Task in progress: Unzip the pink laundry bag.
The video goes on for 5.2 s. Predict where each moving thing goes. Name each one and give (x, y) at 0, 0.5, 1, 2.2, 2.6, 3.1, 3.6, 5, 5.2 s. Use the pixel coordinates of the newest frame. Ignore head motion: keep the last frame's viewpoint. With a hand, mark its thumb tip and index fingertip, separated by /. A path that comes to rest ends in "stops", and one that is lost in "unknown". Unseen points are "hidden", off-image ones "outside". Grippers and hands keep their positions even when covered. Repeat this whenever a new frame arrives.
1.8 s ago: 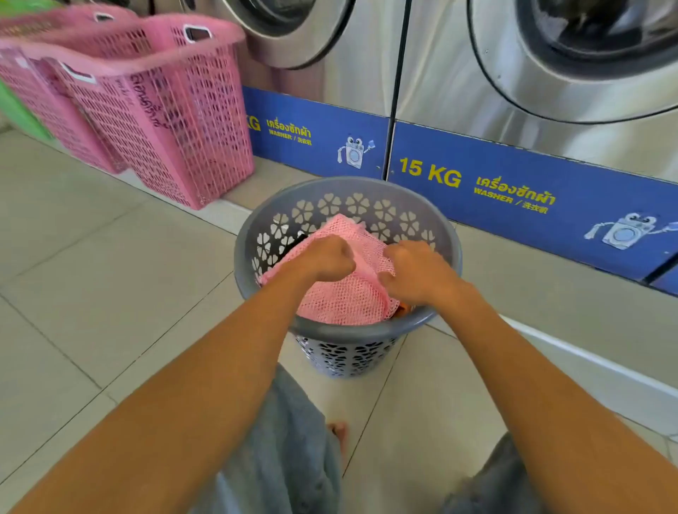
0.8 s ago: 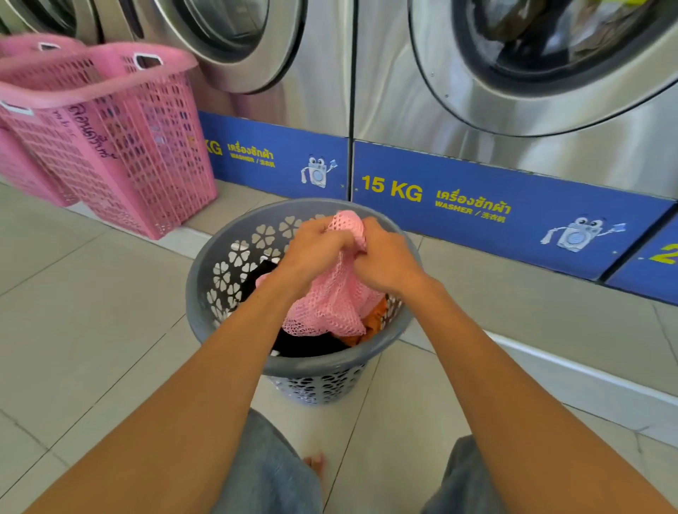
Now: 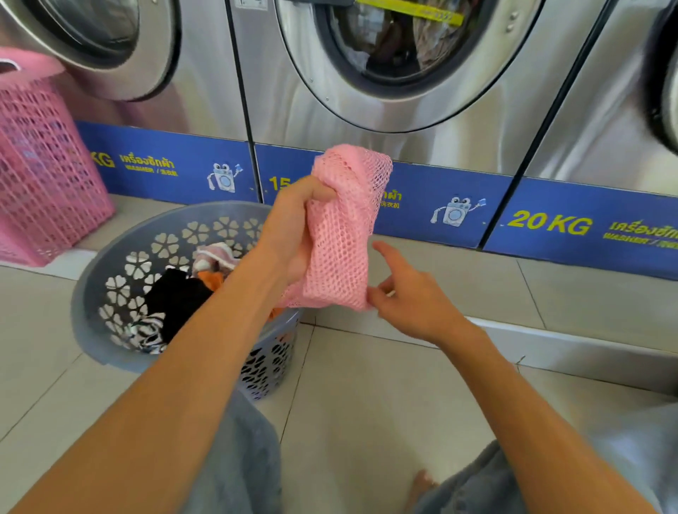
pink mesh laundry bag: (341, 228) (248, 241) (318, 217) (358, 398) (358, 402) (357, 402) (359, 390) (360, 333) (358, 341)
left hand: (338, 202)/(349, 193) (231, 227)/(243, 222) (283, 262)/(286, 256) (347, 339)/(343, 335) (357, 325)/(358, 321) (362, 323)/(364, 308) (352, 304)/(356, 292) (316, 244)/(322, 261) (357, 266)/(355, 282)
right hand: (366, 293)/(370, 245) (246, 258)/(238, 258) (365, 191)/(366, 189) (383, 359)/(381, 323) (362, 326)/(369, 311) (372, 324)/(373, 328) (381, 334)/(379, 336) (440, 379)/(439, 376) (424, 380)/(434, 331)

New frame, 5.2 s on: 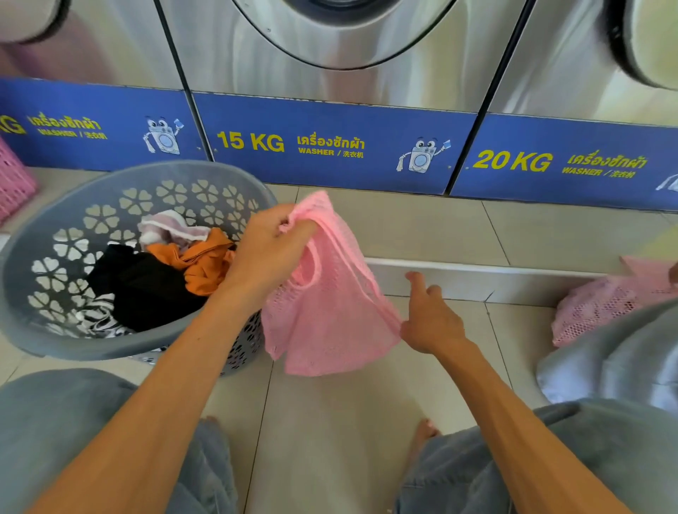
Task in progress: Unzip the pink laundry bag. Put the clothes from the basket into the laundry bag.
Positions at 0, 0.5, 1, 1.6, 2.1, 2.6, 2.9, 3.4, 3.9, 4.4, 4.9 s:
pink mesh laundry bag: (326, 297) (336, 334) (333, 323) (353, 331) (370, 380) (356, 355) (338, 354) (295, 323) (279, 306) (288, 304) (307, 310)
orange garment: (201, 261) (201, 261) (201, 261) (201, 261) (201, 261) (201, 261) (201, 261) (201, 261) (223, 258) (225, 259) (203, 215)
left hand: (318, 217)/(318, 235) (330, 237)/(333, 242) (325, 231)/(329, 236) (335, 261)/(337, 241) (366, 333)/(367, 307) (334, 249)/(330, 253) (307, 261)/(310, 244) (243, 257)/(249, 257) (227, 297)/(221, 258) (213, 258)/(206, 266) (198, 144)/(202, 168)
right hand: (399, 328)/(405, 279) (360, 303)/(384, 310) (345, 331)/(347, 334) (361, 300)/(357, 295) (357, 295)/(353, 289) (355, 316)/(351, 324) (340, 270)/(336, 277) (289, 231)/(281, 239) (280, 231)/(268, 235) (292, 232)/(283, 238) (314, 227)/(308, 236)

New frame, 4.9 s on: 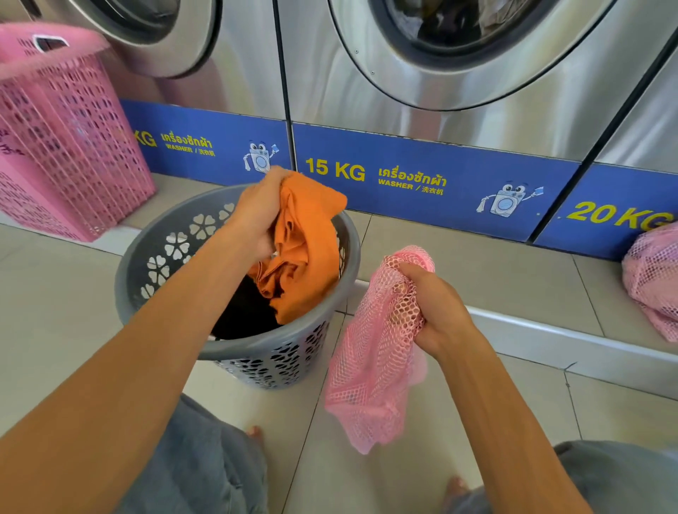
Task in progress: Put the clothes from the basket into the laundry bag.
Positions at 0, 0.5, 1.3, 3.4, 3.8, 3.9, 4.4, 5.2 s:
pink mesh laundry bag: (376, 350) (382, 355) (360, 359) hidden (419, 363) (425, 369) (439, 362) (391, 397)
orange garment: (302, 246) (289, 287) (299, 285) hidden hidden hidden (385, 337) (369, 406)
left hand: (303, 178)/(302, 200) (310, 321)/(301, 309) (327, 257)/(317, 268) unknown
right hand: (396, 267)/(387, 274) (392, 273)/(384, 280) (372, 276)/(366, 280) unknown

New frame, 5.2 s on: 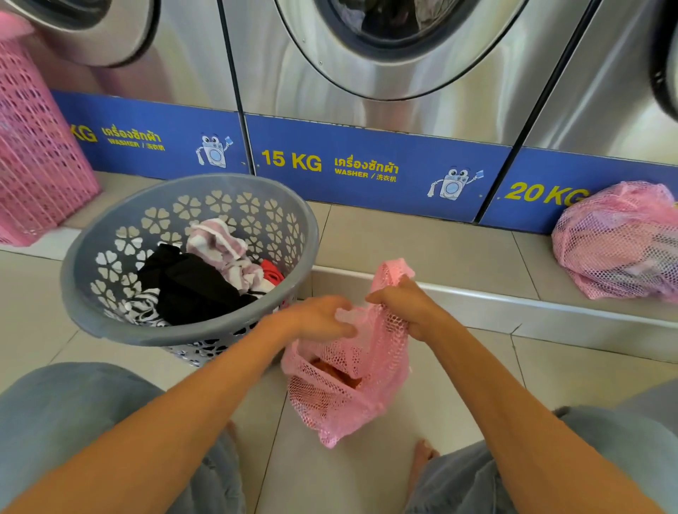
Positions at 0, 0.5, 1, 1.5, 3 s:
pink mesh laundry bag: (355, 366) (336, 361) (335, 356) (333, 354) (338, 358)
orange garment: (334, 373) (320, 379) (316, 374) (317, 375) (323, 380)
black garment: (189, 286) (189, 286) (187, 284) (240, 243) (233, 296)
left hand: (356, 328)/(352, 302) (272, 266)/(281, 260) (211, 320)/(203, 287) (250, 212)/(254, 209) (243, 290)/(227, 280)
right hand: (364, 296)/(390, 279) (327, 301)/(346, 295) (334, 295)/(338, 296) (338, 289)/(340, 289) (348, 295)/(343, 297)

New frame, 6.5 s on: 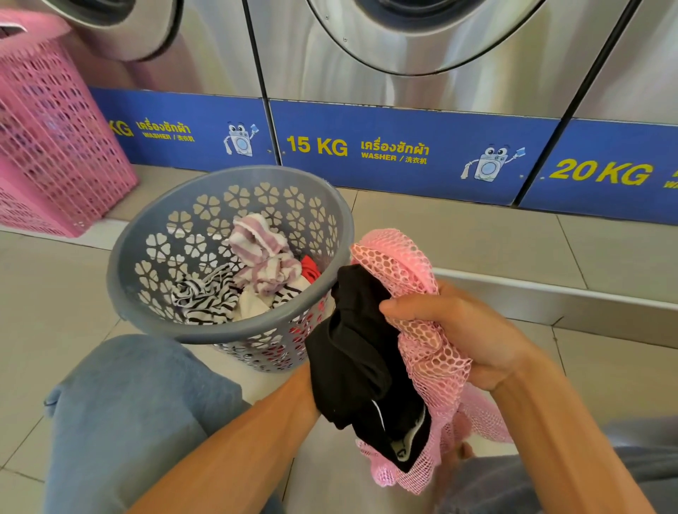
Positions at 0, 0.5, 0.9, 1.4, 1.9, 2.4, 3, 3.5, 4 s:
pink mesh laundry bag: (429, 360) (456, 340) (446, 348) (434, 359) (413, 367) (385, 394) (364, 382) (344, 374) (344, 370)
black garment: hidden hidden hidden (405, 338) (388, 333) (381, 354) (346, 352) (327, 349) (327, 346)
right hand: (387, 316)/(366, 292) (415, 329)/(398, 308) (442, 299)/(423, 290) (473, 282)/(470, 270) (492, 301)/(488, 298) (437, 314)/(428, 305) (389, 286)/(378, 296) (354, 284)/(348, 291) (356, 284)/(349, 287)

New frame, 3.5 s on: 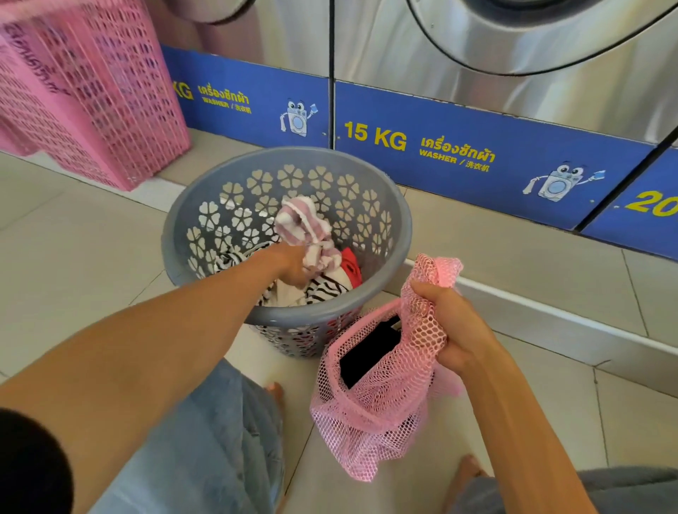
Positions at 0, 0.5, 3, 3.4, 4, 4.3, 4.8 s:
pink mesh laundry bag: (383, 382) (383, 377) (422, 386) (429, 397) (439, 414) (428, 424) (411, 412)
black garment: (369, 352) (368, 348) (399, 350) (404, 349) (410, 347) stops
white garment with black stripes: (281, 288) (274, 287) hidden hidden (424, 406) (433, 386) (440, 385)
left hand: (303, 287)/(298, 259) (259, 307)/(245, 288) unknown
right hand: (407, 290)/(400, 297) (409, 290)/(400, 292) (484, 287)/(469, 288) unknown

